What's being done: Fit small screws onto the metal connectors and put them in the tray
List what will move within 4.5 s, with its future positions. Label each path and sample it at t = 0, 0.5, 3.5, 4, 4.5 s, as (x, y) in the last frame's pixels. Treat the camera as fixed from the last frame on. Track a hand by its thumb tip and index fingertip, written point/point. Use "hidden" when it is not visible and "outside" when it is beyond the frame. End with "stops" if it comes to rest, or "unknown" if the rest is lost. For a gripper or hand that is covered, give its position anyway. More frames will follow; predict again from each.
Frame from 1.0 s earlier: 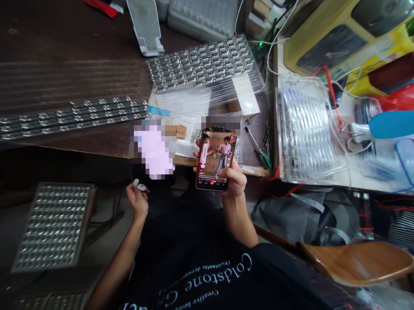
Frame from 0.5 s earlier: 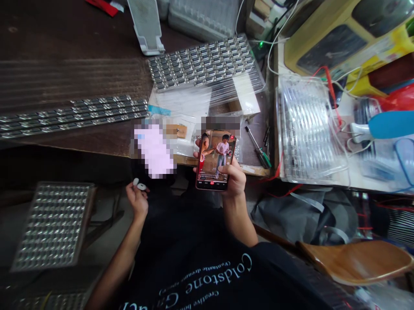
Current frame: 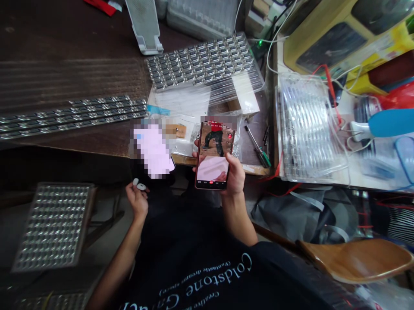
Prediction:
white ear-hook earbud: (139, 185) (139, 185) hidden hidden (116, 239)

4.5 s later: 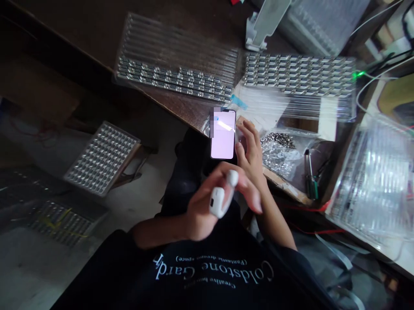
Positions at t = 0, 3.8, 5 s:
white ear-hook earbud: (223, 194) (193, 166) (204, 165)
left hand: (227, 187)/(235, 190) (194, 164)/(193, 156) (202, 163)/(197, 160)
right hand: (235, 144)/(236, 125) (257, 200)/(250, 195) (207, 169)/(205, 168)

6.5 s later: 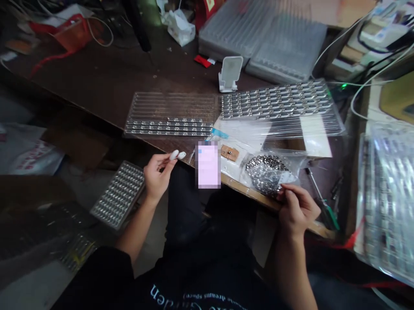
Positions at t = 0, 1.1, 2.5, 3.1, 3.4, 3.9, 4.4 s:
white ear-hook earbud: (177, 155) (186, 150) (182, 148) stops
small metal connector: hidden hidden hidden (200, 163) (227, 151) (190, 160) (192, 185)
left hand: (175, 159)/(171, 155) (180, 159)/(185, 151) (226, 135)/(230, 134) (200, 163)/(199, 159) (224, 152)/(224, 150) (191, 160)/(185, 158) (190, 184)/(193, 184)
right hand: (286, 188)/(282, 186) (296, 175)/(284, 172) (265, 156)/(257, 155) (230, 156)/(220, 157) (242, 148)/(233, 146) (237, 162)/(229, 161) (222, 189)/(213, 185)

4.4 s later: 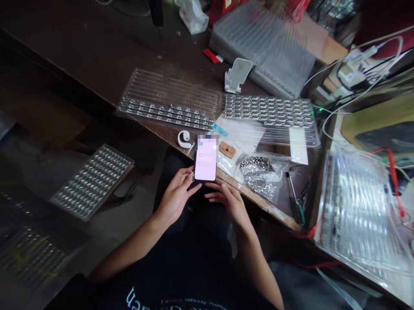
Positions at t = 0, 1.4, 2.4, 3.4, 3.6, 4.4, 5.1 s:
white ear-hook earbud: (185, 139) (186, 138) (195, 169) (200, 192) stops
small metal connector: (193, 175) (200, 205) hidden (217, 211) (217, 209) stops
left hand: (193, 173)/(193, 175) (182, 139)/(181, 131) (189, 178)/(189, 176) (192, 192)/(198, 186) stops
right hand: (221, 182)/(210, 178) (200, 202)/(193, 202) (207, 197)/(209, 213) (201, 200)/(193, 197) stops

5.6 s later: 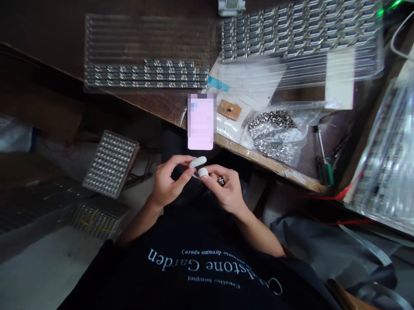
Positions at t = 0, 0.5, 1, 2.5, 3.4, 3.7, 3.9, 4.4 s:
left hand: (192, 169)/(194, 159) (194, 168)/(195, 158) (195, 168)/(195, 158) (195, 168)/(196, 158) (195, 168)/(195, 159) (194, 168)/(194, 158) (195, 168)/(195, 158) (189, 160)/(189, 155)

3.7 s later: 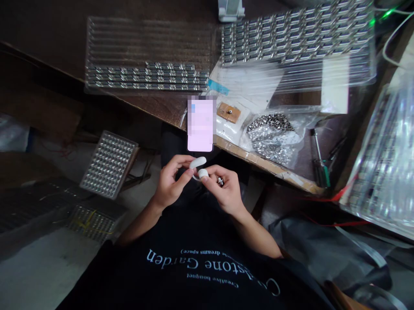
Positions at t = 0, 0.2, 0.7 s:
left hand: (193, 169)/(194, 160) (194, 169)/(194, 159) (189, 162)/(188, 156)

